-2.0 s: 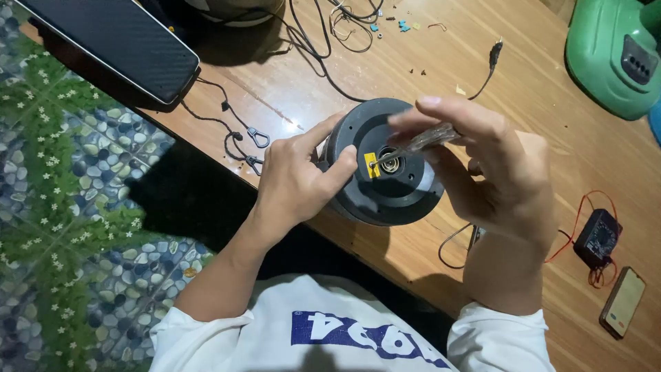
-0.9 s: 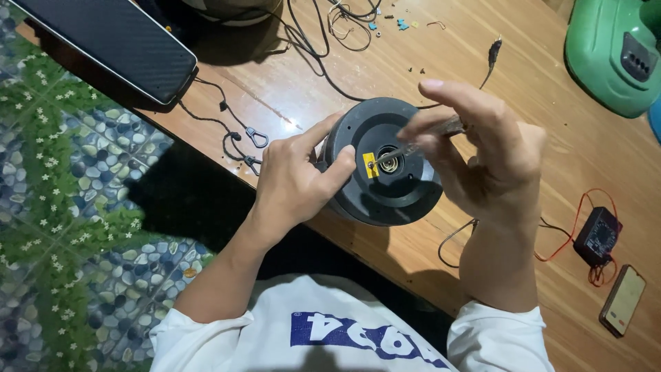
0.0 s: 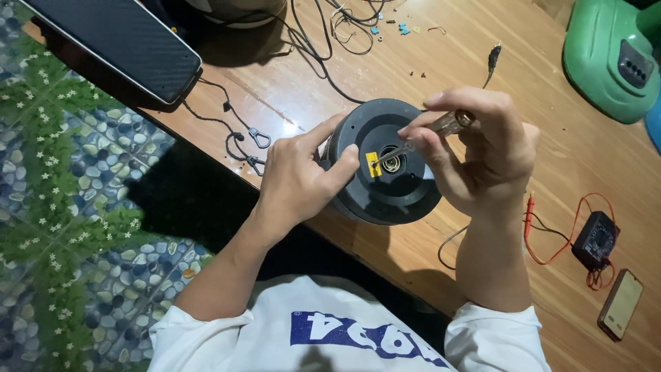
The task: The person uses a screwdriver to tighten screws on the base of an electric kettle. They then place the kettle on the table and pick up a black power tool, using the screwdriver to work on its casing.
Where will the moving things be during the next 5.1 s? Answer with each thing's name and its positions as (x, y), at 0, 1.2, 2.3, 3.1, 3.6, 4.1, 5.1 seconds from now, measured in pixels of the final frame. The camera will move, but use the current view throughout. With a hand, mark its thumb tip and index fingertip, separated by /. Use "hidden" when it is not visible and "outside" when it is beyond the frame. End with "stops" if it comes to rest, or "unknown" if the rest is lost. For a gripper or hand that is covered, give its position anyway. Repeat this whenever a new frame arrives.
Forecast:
right hand: (414, 137)/(443, 100) (425, 137)/(445, 75) (418, 140)/(438, 67) (408, 128)/(438, 96) (411, 133)/(435, 98) (411, 132)/(435, 89) (430, 136)/(446, 101)

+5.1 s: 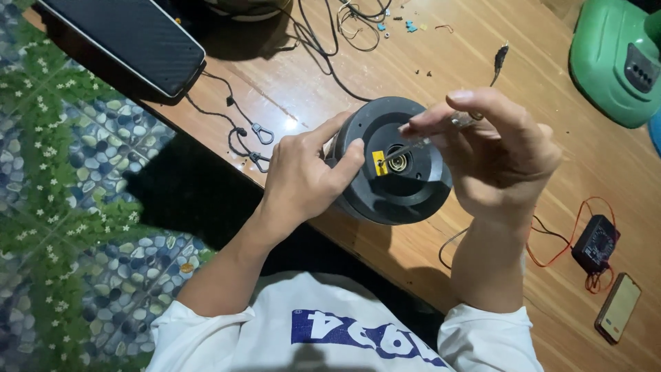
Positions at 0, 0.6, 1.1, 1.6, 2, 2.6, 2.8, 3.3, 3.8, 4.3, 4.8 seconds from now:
electric kettle with black base: (391, 160) (388, 161) (388, 161) (395, 162) (409, 170) (405, 160) (405, 160) (405, 162) (407, 161) (403, 162) (402, 164)
clear-handled screwdriver: (431, 135) (426, 137) (424, 134) (510, 114) (488, 151) (466, 189) stops
small silver screw: (380, 163) (378, 163) (378, 162) (400, 165) stops
left hand: (355, 146)/(357, 111) (352, 145)/(354, 113) (352, 144)/(353, 111) (358, 148)/(354, 113) (352, 152)/(353, 116) (340, 161)/(345, 135) (336, 160)/(346, 137) (337, 162)/(345, 139) stops
right hand: (440, 135)/(461, 99) (416, 138)/(450, 98) (418, 137)/(451, 97) (499, 115)/(606, 69) (477, 158)/(479, 137) (474, 166)/(479, 154) (486, 154)/(493, 142) (477, 146)/(484, 139) (479, 143)/(481, 137) (479, 147)/(482, 139) (480, 151)/(479, 143)

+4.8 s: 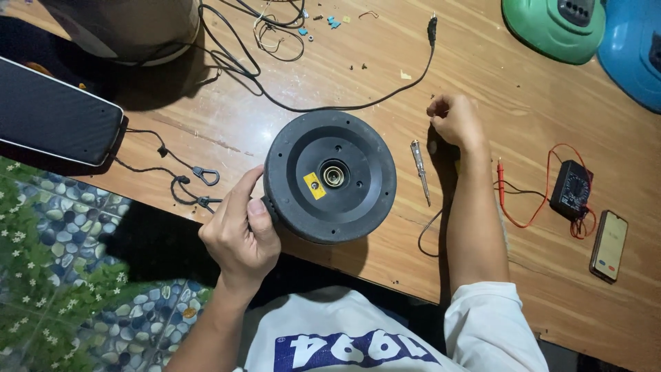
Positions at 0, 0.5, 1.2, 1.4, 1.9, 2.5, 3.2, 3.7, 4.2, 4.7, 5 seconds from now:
electric kettle with black base: (329, 177) (330, 178) (334, 202) (335, 212) (337, 206) (341, 189) (335, 188) (333, 189) stops
small silver screw: (429, 113) (426, 98) (423, 94) (424, 94) (430, 97) (435, 113) (364, 195) stops
left hand: (255, 200)/(264, 170) (253, 201)/(264, 170) (259, 226)/(259, 187) (261, 233)/(258, 193) (263, 228)/(262, 187) (268, 214)/(272, 177) (262, 212)/(269, 176) (261, 213)/(269, 177) (262, 215)/(269, 179) (262, 216)/(258, 182) (263, 218)/(259, 183)
right hand: (432, 121)/(430, 113) (429, 108)/(428, 99) (431, 102)/(427, 98) (429, 101)/(427, 98) (432, 102)/(432, 95) (437, 118)/(445, 105) (371, 198)/(368, 189) (372, 200)/(368, 194) (372, 200)/(364, 189) (368, 190)/(363, 180) (374, 200)/(366, 194)

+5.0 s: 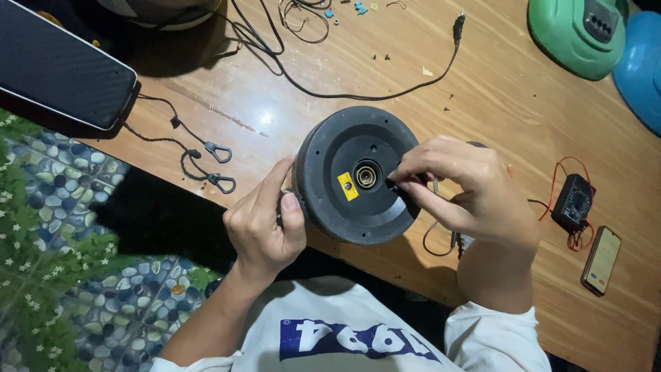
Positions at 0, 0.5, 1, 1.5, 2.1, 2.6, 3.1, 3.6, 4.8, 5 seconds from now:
clear-handled screwdriver: (435, 183) (435, 183) (435, 183) (435, 183) (435, 183) (434, 177) (434, 173) (433, 170) (439, 158) (496, 134)
left hand: (290, 195)/(287, 159) (290, 196)/(287, 158) (290, 195)/(287, 159) (291, 195)/(287, 159) (291, 197)/(289, 159) (291, 198)/(287, 160) (290, 199)/(287, 162) (298, 199)/(301, 162) (298, 196)/(302, 164) (295, 192)/(294, 156)
right hand: (405, 188)/(399, 181) (402, 195)/(403, 185) (399, 188)/(403, 186) (402, 189)/(403, 189) (399, 187)/(411, 185) (400, 195)/(399, 185) (396, 197)/(403, 191) (417, 187)/(429, 160) (438, 166)/(444, 130) (491, 141)/(523, 88)

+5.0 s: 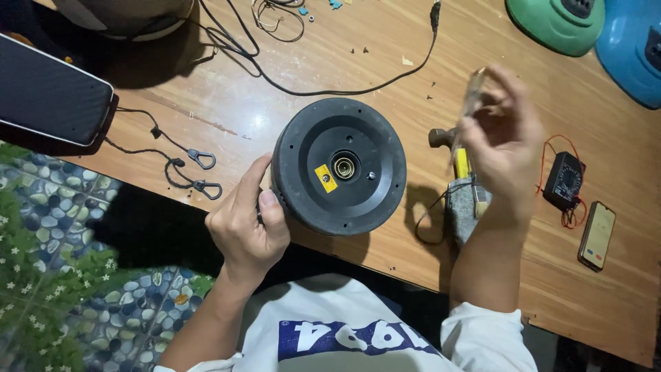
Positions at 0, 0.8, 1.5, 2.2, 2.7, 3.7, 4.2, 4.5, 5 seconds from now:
clear-handled screwdriver: (467, 116) (459, 123) (424, 137) (426, 143) (421, 141) (410, 152) (403, 179) (411, 175) (414, 171)
small silver screw: (372, 176) (372, 176) (359, 176) (360, 175) (359, 176) (361, 184) stops
right hand: (464, 123)/(489, 67) (451, 136)/(540, 70) (413, 148)/(479, 91) (414, 154)/(479, 94) (411, 150)/(467, 88) (395, 159)/(434, 113) (394, 189)/(428, 168) (400, 183)/(429, 147) (409, 172)/(436, 139)

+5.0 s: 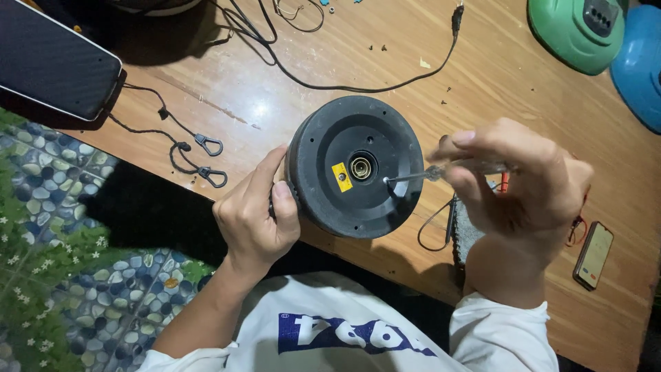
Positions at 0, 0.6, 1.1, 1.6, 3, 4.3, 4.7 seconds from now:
clear-handled screwdriver: (446, 173) (443, 176) (439, 169) (440, 168) (451, 156) stops
right hand: (440, 173)/(474, 142) (440, 181)/(456, 146) (440, 168)/(464, 129) (455, 172)/(465, 127) (460, 147)/(489, 125) (465, 153)/(487, 100) (456, 146)/(492, 105)

